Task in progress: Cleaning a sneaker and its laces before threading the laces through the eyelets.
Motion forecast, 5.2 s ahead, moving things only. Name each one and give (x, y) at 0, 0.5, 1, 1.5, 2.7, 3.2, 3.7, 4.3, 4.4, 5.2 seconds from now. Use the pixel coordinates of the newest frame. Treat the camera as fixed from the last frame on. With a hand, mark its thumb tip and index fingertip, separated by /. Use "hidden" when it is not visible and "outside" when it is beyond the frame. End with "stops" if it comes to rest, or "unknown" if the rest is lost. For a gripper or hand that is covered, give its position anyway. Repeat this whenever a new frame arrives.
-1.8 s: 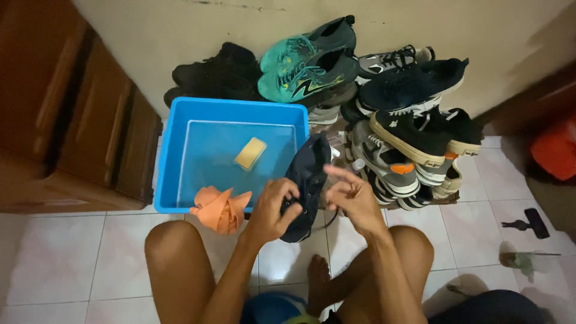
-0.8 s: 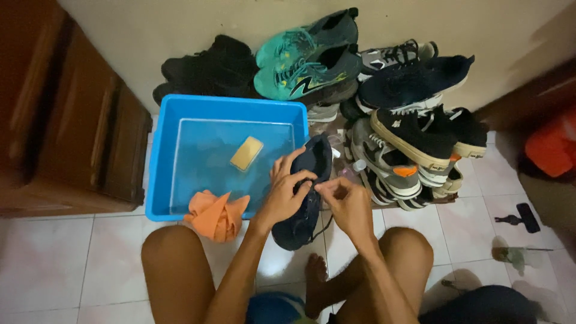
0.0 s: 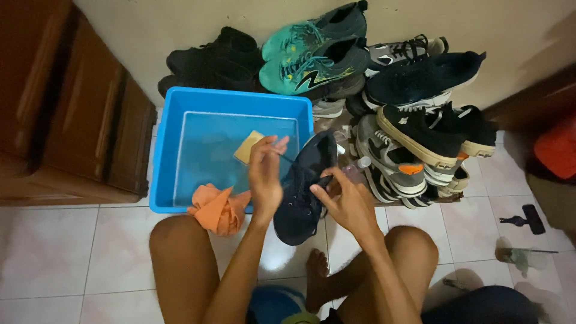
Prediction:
left hand: (273, 151)/(277, 154) (300, 190)/(288, 178) (273, 163)/(271, 172) (294, 193)/(317, 190) (306, 175)/(300, 169) (288, 143)/(294, 157) (326, 191)/(319, 204) (304, 177)/(324, 178) (308, 170)/(323, 175) (298, 171)/(305, 169)
right hand: (314, 188)/(322, 181) (336, 173)/(320, 177) (336, 171)/(319, 176) (344, 180)/(337, 182) (330, 190)/(335, 186) (337, 181)/(342, 177) (323, 185)/(325, 181) (338, 177)/(315, 162) (331, 174)/(315, 178) (336, 165)/(343, 173)

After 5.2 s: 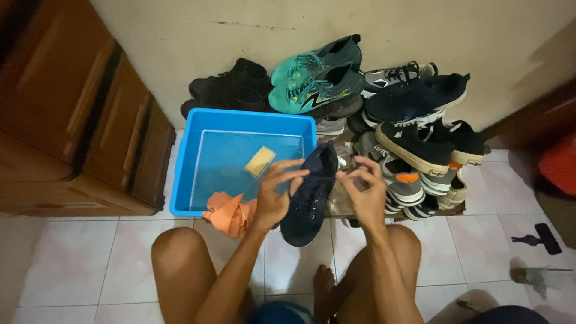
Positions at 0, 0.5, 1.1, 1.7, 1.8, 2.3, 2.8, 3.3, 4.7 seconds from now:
left hand: (302, 177)/(308, 174) (269, 181)/(274, 178) (298, 206)/(297, 203) (297, 185)/(301, 182) (302, 185)/(307, 178) (313, 181)/(312, 177) (311, 190)/(315, 177) (309, 182)/(311, 177) (299, 186)/(296, 188)
right hand: (336, 173)/(343, 180) (366, 211)/(371, 217) (335, 198)/(339, 193) (341, 188)/(336, 191) (337, 188)/(331, 186) (322, 186)/(331, 168) (320, 180)/(320, 178) (320, 183)/(318, 185) (345, 178)/(337, 179)

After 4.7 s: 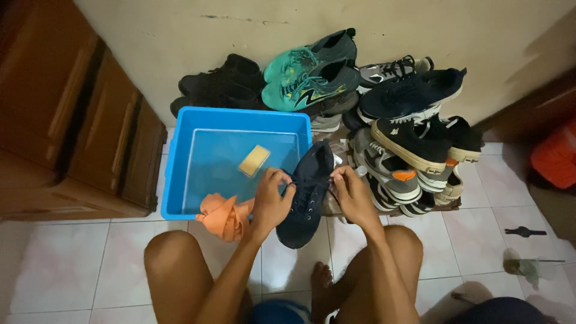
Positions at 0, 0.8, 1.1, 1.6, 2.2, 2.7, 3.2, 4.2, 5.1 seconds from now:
navy sneaker with laces: (306, 193) (303, 193) (303, 193) (303, 189) (309, 187) (305, 166) (298, 168) (236, 171) (205, 178)
orange cloth: (223, 216) (223, 216) (223, 216) (223, 216) (223, 216) (223, 216) (223, 216) (223, 216) (226, 153)
left hand: (291, 185)/(289, 188) (284, 184)/(282, 185) (279, 185)/(277, 186) (313, 217)/(281, 173) (311, 222)/(293, 175) (289, 198)/(273, 160) (278, 192)/(228, 154) (240, 176)/(212, 169) (209, 167)/(191, 176)
right hand: (338, 176)/(330, 177) (336, 184)/(335, 185) (338, 187)/(336, 189) (318, 165)/(317, 166) (315, 174)/(314, 179) (325, 172)/(329, 171) (330, 162)/(325, 165) (316, 173)/(318, 155) (241, 166)/(250, 135)

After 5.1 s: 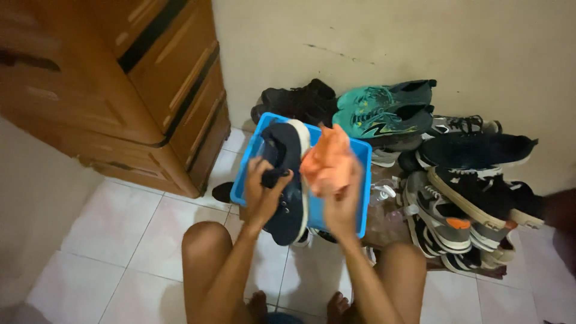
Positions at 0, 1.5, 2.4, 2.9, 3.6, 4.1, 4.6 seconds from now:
navy sneaker with laces: (286, 180) (292, 171) (313, 207) (308, 199) (282, 182) (280, 177) (281, 175)
orange cloth: (328, 162) (313, 209) (366, 183) (350, 201) (318, 246) (343, 215) (342, 191)
left hand: (293, 172)/(274, 176) (299, 165)/(284, 174) (323, 203)/(310, 195) (305, 186)/(301, 177) (264, 168)/(282, 152) (258, 165)/(278, 159) (259, 167)/(268, 161)
right hand: (329, 177)/(345, 154) (316, 230)/(310, 218) (350, 193)/(366, 175) (336, 216)/(330, 197) (315, 245)/(304, 228) (329, 221)/(344, 197) (355, 173)/(362, 176)

